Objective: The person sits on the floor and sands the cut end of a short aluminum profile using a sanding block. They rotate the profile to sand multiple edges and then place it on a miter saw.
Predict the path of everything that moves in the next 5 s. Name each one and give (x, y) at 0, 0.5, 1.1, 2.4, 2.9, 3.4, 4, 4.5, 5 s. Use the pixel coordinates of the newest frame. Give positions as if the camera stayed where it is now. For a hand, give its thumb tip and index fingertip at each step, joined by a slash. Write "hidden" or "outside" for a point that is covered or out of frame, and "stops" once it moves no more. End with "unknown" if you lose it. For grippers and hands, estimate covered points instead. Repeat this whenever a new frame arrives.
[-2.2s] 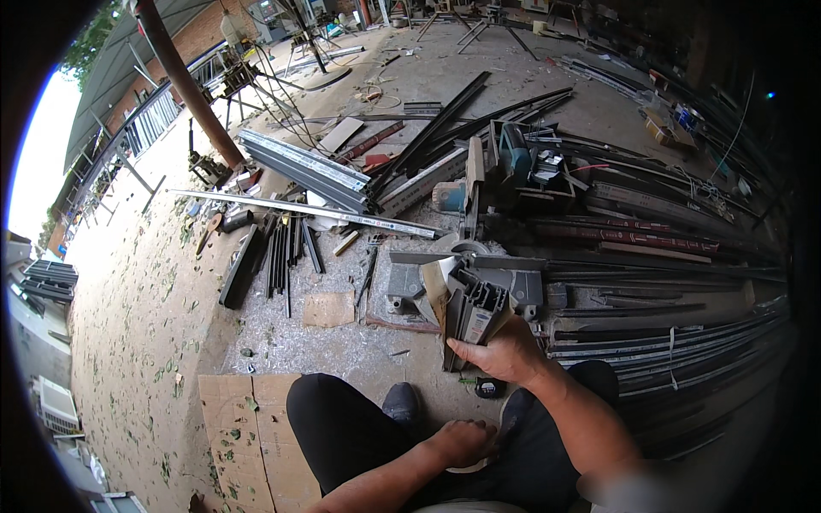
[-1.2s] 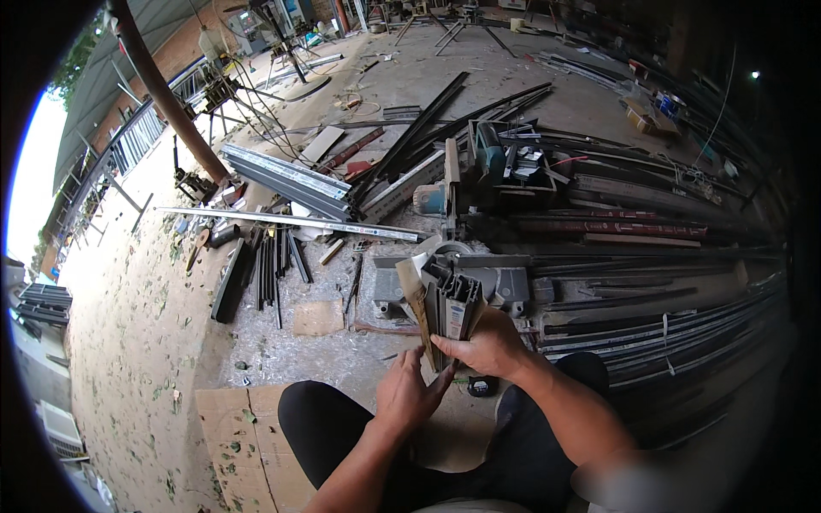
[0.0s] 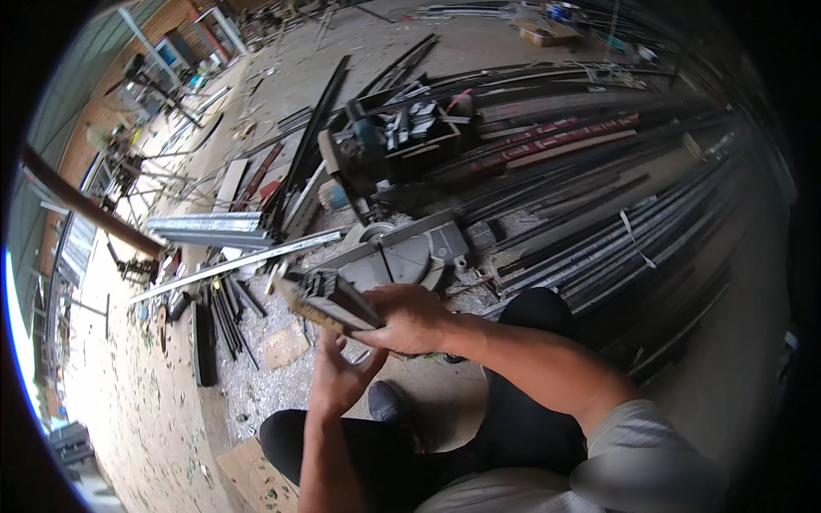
bundle of short aluminum profiles with brown paper: (331, 303) (325, 323) (332, 321) (342, 313) (357, 300) (359, 298) (364, 298) (364, 293) (354, 305)
left hand: (383, 350)/(355, 317) (372, 355)/(356, 296) (383, 341)/(374, 305) (388, 332)/(370, 299) (392, 322)/(384, 306) (394, 325)/(383, 304) (398, 325)/(386, 303) (396, 319)/(386, 304) (391, 326)/(384, 310)
right hand: (357, 336)/(358, 316) (353, 354)/(350, 328) (362, 353)/(347, 323) (374, 353)/(364, 313) (461, 294)/(466, 279) (549, 329)/(532, 352) (566, 296)/(551, 317) (465, 292)/(464, 291) (404, 341)/(402, 325)

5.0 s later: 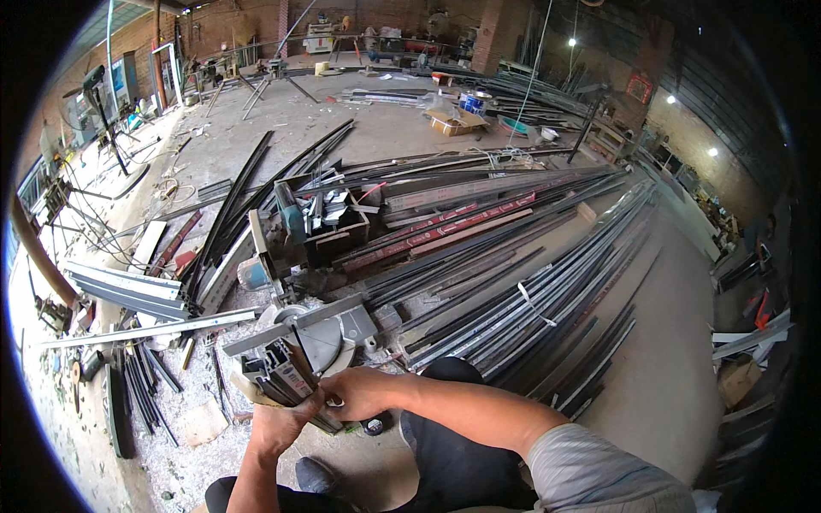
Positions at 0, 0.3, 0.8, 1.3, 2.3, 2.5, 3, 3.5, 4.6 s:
bundle of short aluminum profiles with brown paper: (282, 380) (282, 376) (281, 376) (282, 379) (284, 383) (283, 384) (287, 385) (284, 385) (307, 376)
right hand: (331, 413)/(327, 399) (329, 414)/(319, 392) (326, 411)/(316, 392) (328, 412)/(318, 392) (335, 408)/(309, 388) (333, 410)/(313, 391) (335, 406)/(317, 392) (331, 402)/(320, 393) (337, 396)/(331, 387)

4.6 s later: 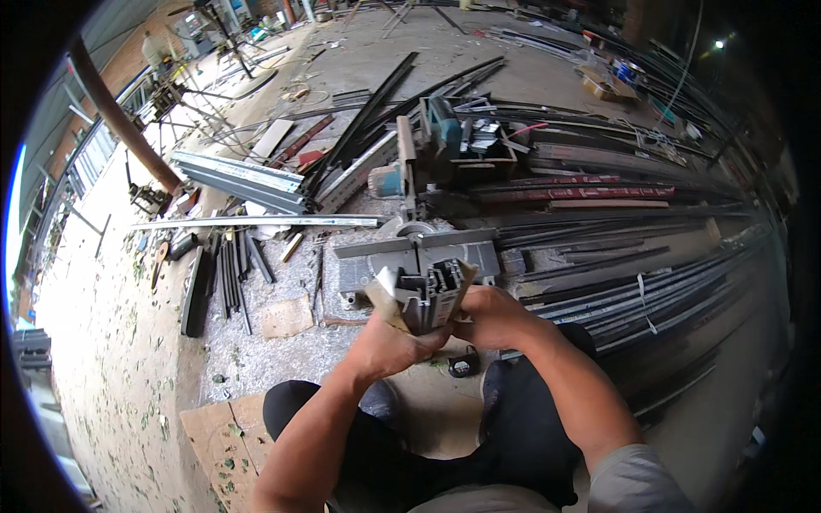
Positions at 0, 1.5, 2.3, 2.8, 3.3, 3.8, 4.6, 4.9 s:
bundle of short aluminum profiles with brown paper: (426, 299) (464, 276) (462, 270) (462, 269) (461, 272) (458, 271) (450, 267) (452, 262)
left hand: (451, 333)/(444, 312) (456, 327)/(446, 290) (452, 324)/(439, 282) (450, 323)/(440, 282) (451, 323)/(441, 282) (450, 323)/(439, 281) stops
right hand: (448, 329)/(445, 317) (469, 311)/(458, 303) (467, 304)/(458, 294) (471, 295)/(473, 291) (469, 289)/(473, 286) (462, 287)/(462, 283) (466, 298)/(452, 275) (467, 306)/(461, 285)

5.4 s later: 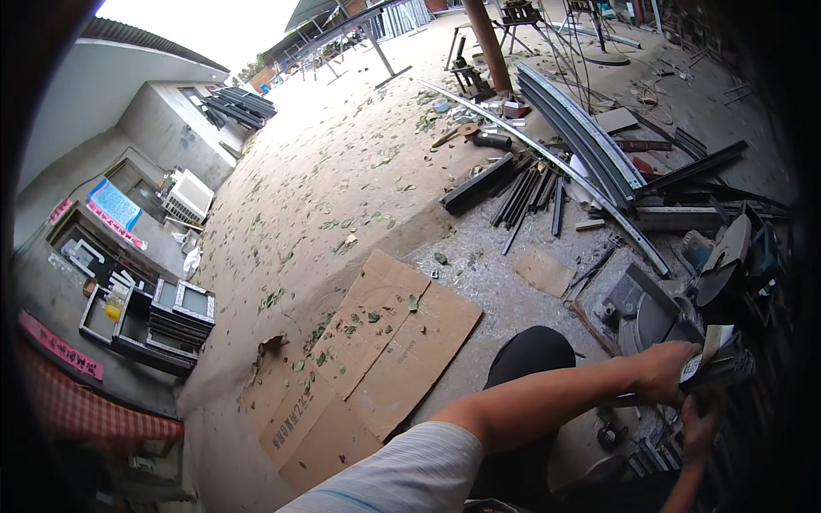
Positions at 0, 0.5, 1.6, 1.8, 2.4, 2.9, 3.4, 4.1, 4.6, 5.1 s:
bundle of short aluminum profiles with brown paper: (715, 363) (715, 366) (692, 359) (692, 360) (690, 359) (691, 360) (692, 360) (690, 364) (692, 363) (698, 371)
left hand: (679, 404)/(695, 363) (678, 404)/(696, 361) (658, 397)/(674, 373) (662, 397)/(673, 366) (665, 396)/(674, 364) (663, 403)/(680, 362) (671, 397)/(683, 373) (660, 398)/(673, 364) (657, 396)/(671, 361) (658, 397)/(670, 368)
right hand: (690, 401)/(700, 387) (685, 403)/(693, 395) (667, 395)/(685, 371) (667, 394)/(687, 367) (667, 394)/(687, 366) (665, 396)/(686, 365) (665, 396)/(686, 363) (665, 398)/(682, 370) stops

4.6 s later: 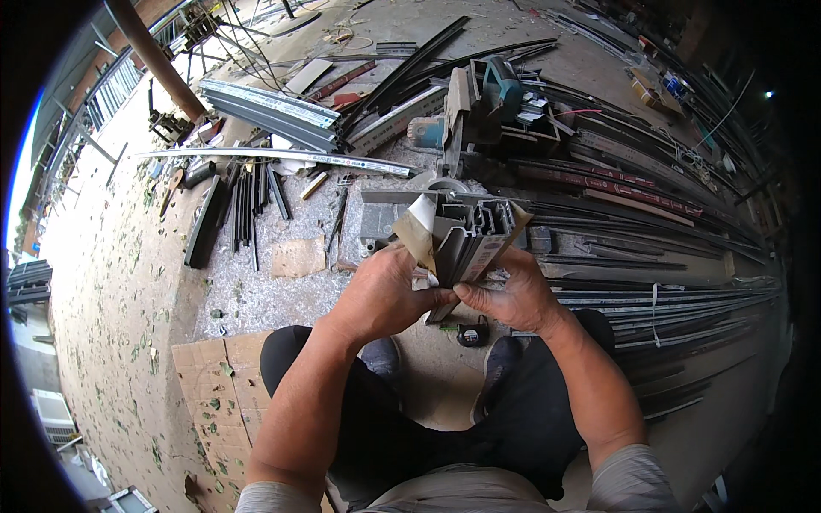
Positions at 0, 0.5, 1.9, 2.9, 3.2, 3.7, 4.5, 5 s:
left hand: (450, 299)/(438, 257) (450, 301)/(442, 265) (435, 298)/(431, 264) (432, 297)/(431, 267) (426, 296)/(420, 271) (426, 296)/(420, 270) (435, 293)/(436, 273) (433, 297)/(432, 269)

